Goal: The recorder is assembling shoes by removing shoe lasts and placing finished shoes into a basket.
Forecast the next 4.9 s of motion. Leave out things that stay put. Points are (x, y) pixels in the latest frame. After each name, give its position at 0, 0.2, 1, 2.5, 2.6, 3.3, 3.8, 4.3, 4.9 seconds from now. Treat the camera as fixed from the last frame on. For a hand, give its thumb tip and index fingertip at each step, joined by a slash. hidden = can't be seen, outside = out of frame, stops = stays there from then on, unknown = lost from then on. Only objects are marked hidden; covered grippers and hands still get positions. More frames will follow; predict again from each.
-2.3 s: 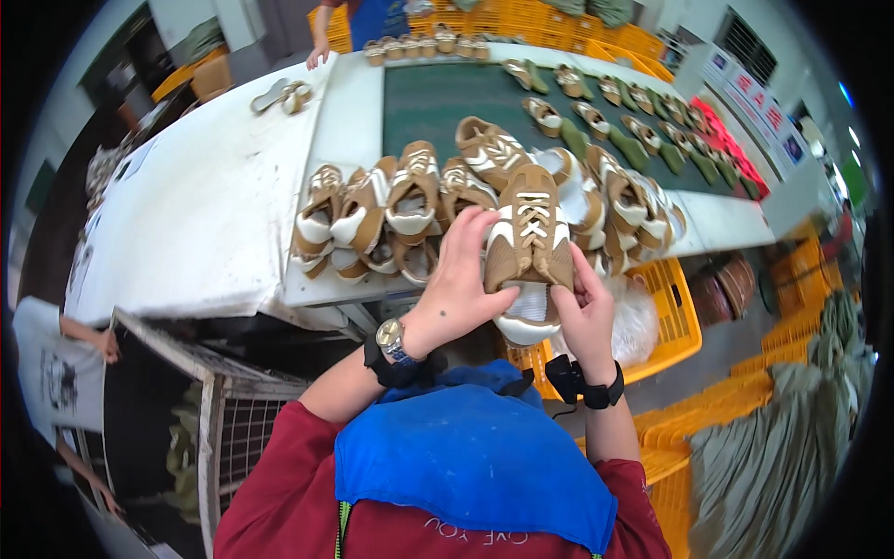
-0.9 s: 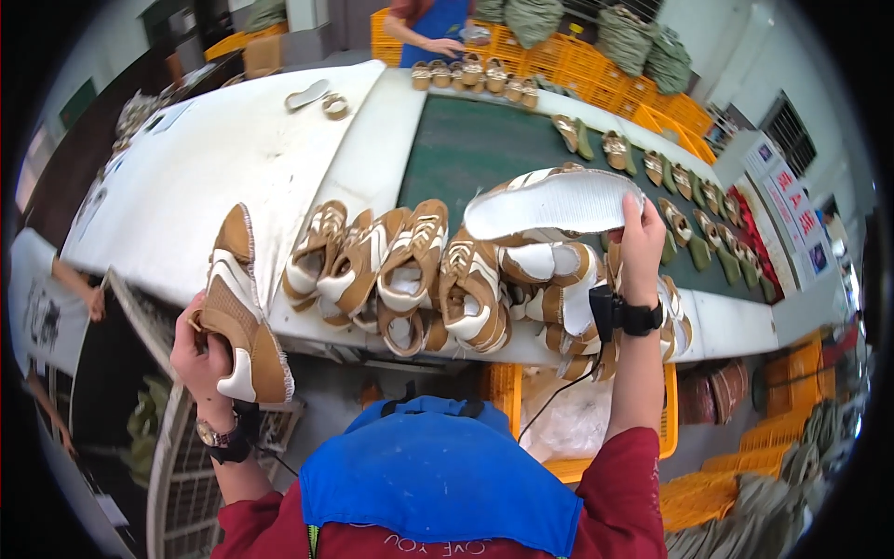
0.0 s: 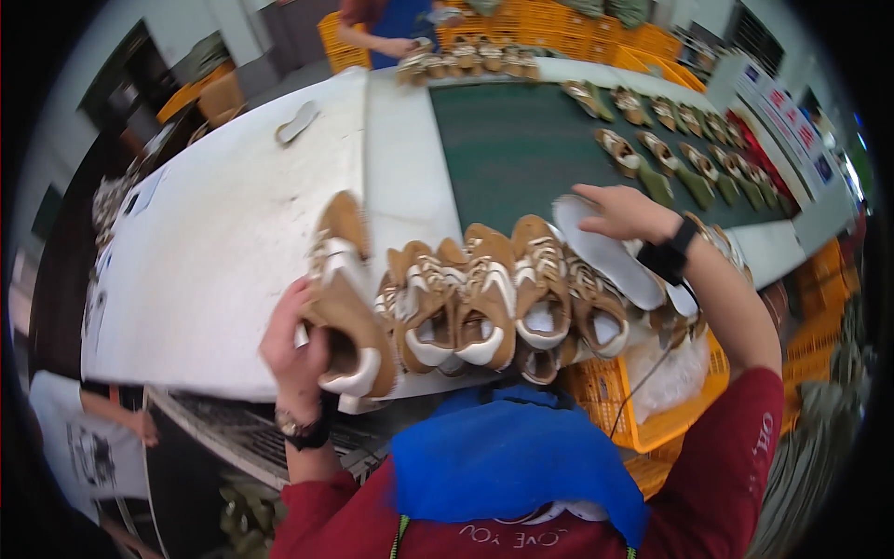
brown and white sneaker upper: (344, 300) (392, 285) (407, 211) (419, 311) (419, 311) (419, 311) (419, 311) (348, 290) (419, 274)
left hand: (310, 319)/(310, 289) (360, 287)/(364, 262) (394, 273)/(382, 230) unknown
right hand: (584, 229)/(578, 189) (607, 237)/(599, 205) (586, 313)/(585, 272) (655, 362)/(648, 348) (653, 369)/(644, 358) (662, 430)/(647, 422) (659, 429)/(643, 431) (651, 434)/(641, 433) (646, 431)/(642, 426)

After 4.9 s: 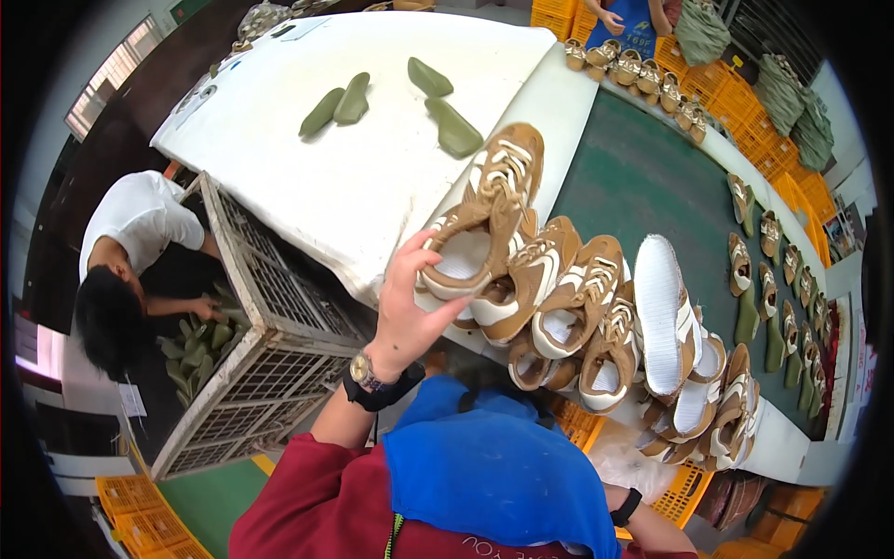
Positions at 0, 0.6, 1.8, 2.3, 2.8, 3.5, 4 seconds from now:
brown and white sneaker upper: (487, 210) (525, 241) (570, 269) (606, 317) (640, 312) (629, 327) (609, 367)
left hand: (461, 297)/(437, 259) (477, 343)/(474, 281) (544, 267)/(555, 247) (559, 274)/(566, 268) (588, 347)/(619, 345) (561, 361)/(600, 348) (599, 362)/(617, 352)
right hand: (566, 504)/(567, 497) (537, 277)/(565, 227) (586, 313)/(595, 276) (566, 359)/(567, 354) (614, 361)/(637, 352) (600, 367)/(618, 344) (604, 385)/(632, 353)

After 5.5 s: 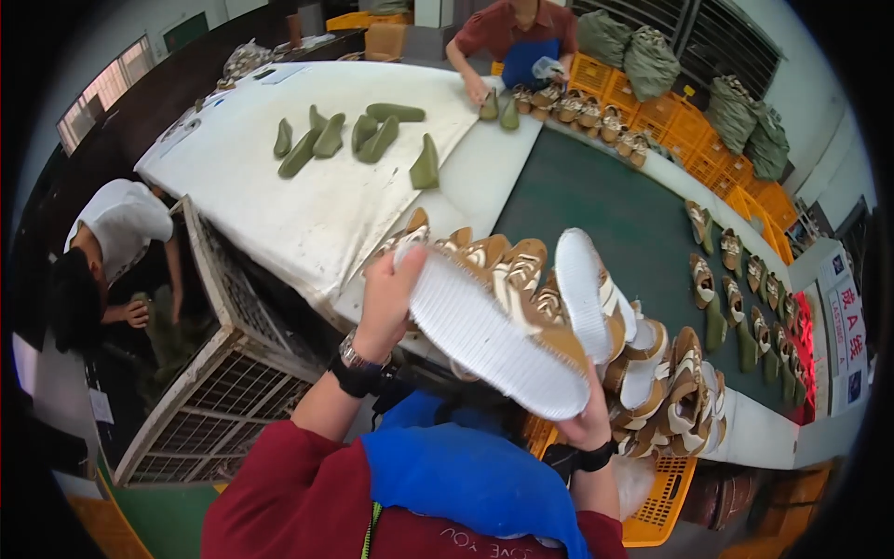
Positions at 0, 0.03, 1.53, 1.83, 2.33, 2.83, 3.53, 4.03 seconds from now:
brown and white sneaker upper: (499, 328) (495, 336) (601, 422) (586, 429) (584, 454) (604, 358) (585, 179) (545, 192)
green shoe last: (425, 165) (425, 165) (463, 171) (536, 232) (561, 241) stops
green shoe last: hidden hidden (447, 170) (447, 170) (447, 170) (443, 196) (453, 187) (453, 187)
left hand: (415, 248)/(429, 257) (413, 249)/(429, 262) (467, 191)/(467, 160) (536, 252)/(542, 236) (496, 191)/(504, 172) (449, 205)/(437, 199) (508, 210)/(521, 185) (535, 215)/(542, 199)
right hand: (583, 355)/(554, 344) (580, 358)/(549, 349) (597, 464)/(597, 456) (579, 474)/(594, 469) (569, 508)/(590, 502) (581, 400)/(594, 403) (514, 250)/(536, 214) (556, 462)/(576, 453)

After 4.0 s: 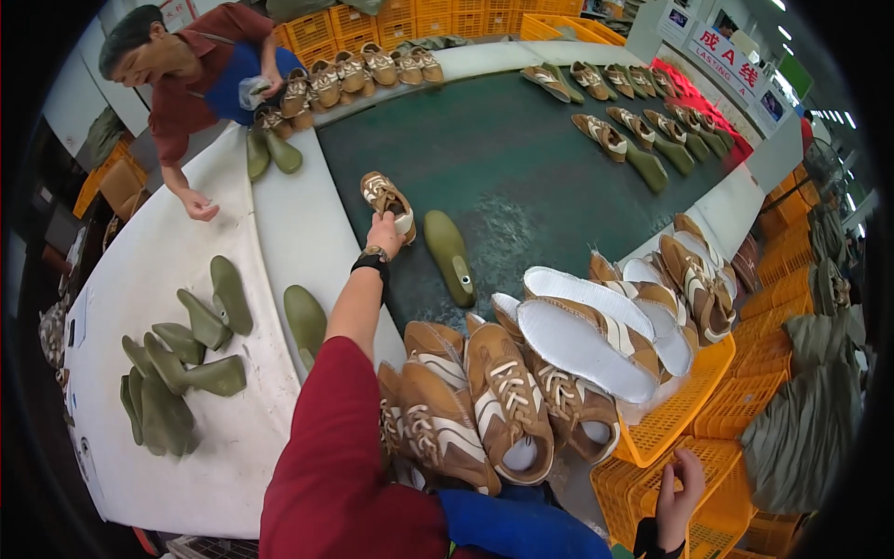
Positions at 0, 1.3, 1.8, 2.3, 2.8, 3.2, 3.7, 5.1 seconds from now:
brown and white sneaker upper: (387, 204) (441, 228) stops
brown sneaker upper with white underside: (590, 345) (590, 345) (562, 291) (579, 297) (620, 338) (622, 351) stops
brown and white sneaker upper: hidden (473, 357) (381, 420) (357, 412) (352, 387) (342, 386) (306, 451) (467, 393)
left hand: (402, 240)/(392, 216) (586, 464)/(546, 407) (488, 524)/(451, 486) (438, 530)/(400, 486) (420, 507)/(391, 457) (413, 503)/(384, 450) (364, 528)/(324, 492) (541, 511)/(473, 479)
right hand: (669, 470)/(678, 453) (583, 504)/(586, 501) (610, 325)/(595, 307) (628, 313)/(622, 305) (635, 400)/(643, 373) (645, 414)/(656, 380) (594, 203)/(585, 187) (566, 490)/(540, 507)

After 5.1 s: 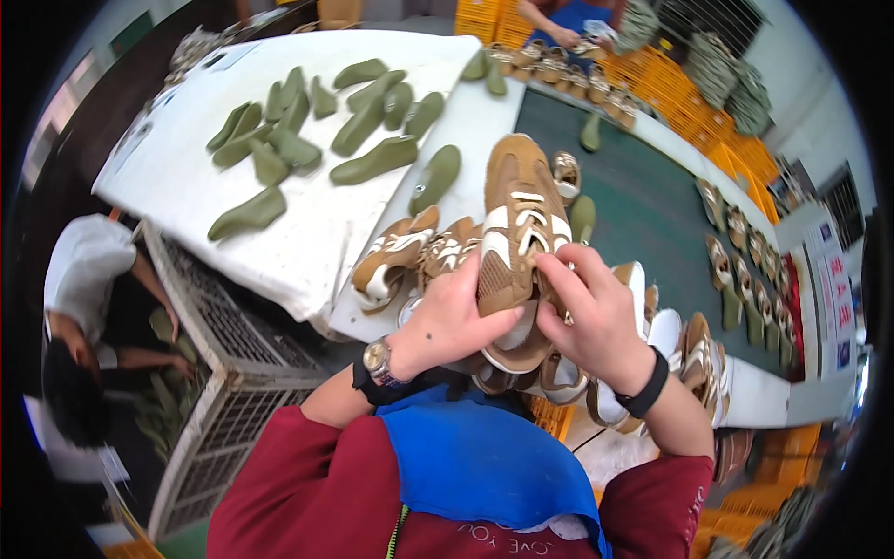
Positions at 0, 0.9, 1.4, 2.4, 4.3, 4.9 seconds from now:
brown and white sneaker upper: (521, 240) (550, 261) (551, 272) (700, 479) (515, 384) (331, 538)
green shoe last: (434, 179) (434, 179) (434, 179) (434, 179) (528, 202) (528, 202)
left hand: (517, 317)/(501, 246) (490, 262)/(493, 239) (496, 315)/(512, 322) (426, 197)/(429, 163) (323, 433)/(307, 398) (331, 541)/(322, 538)
right hand: (552, 300)/(544, 259) (530, 343)/(520, 330) (586, 329)/(603, 322) (685, 540)/(685, 527) (638, 376)/(615, 375) (319, 471)/(313, 453)

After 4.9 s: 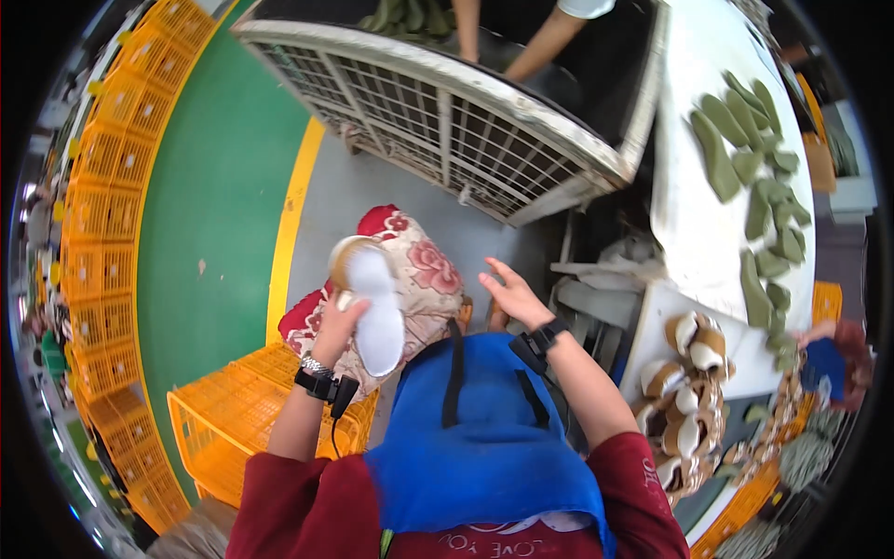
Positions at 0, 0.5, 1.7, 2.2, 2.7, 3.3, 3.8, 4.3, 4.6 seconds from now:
brown and white sneaker upper: (369, 303) (305, 342) (312, 356) (278, 333) (375, 261) (577, 284) (721, 326) (741, 459) (742, 483)
green shoe last: hidden hidden hidden (556, 259) (685, 406) (761, 400) (803, 370) stops
left hand: (368, 308)/(361, 287) (294, 340)/(290, 337) (307, 330)/(303, 328) (280, 344)/(277, 335) (380, 241)/(380, 215) (584, 283)/(574, 239) (721, 334)/(728, 298) (748, 437)/(767, 442) (734, 472)/(745, 496)
right hand: (476, 285)/(484, 262) (378, 267)/(383, 256) (526, 240)/(539, 230) (569, 243)/(557, 244) (714, 395)/(696, 364) (776, 403)/(768, 386) (788, 424)/(782, 410) outside/(730, 545) (691, 507)/(708, 512)

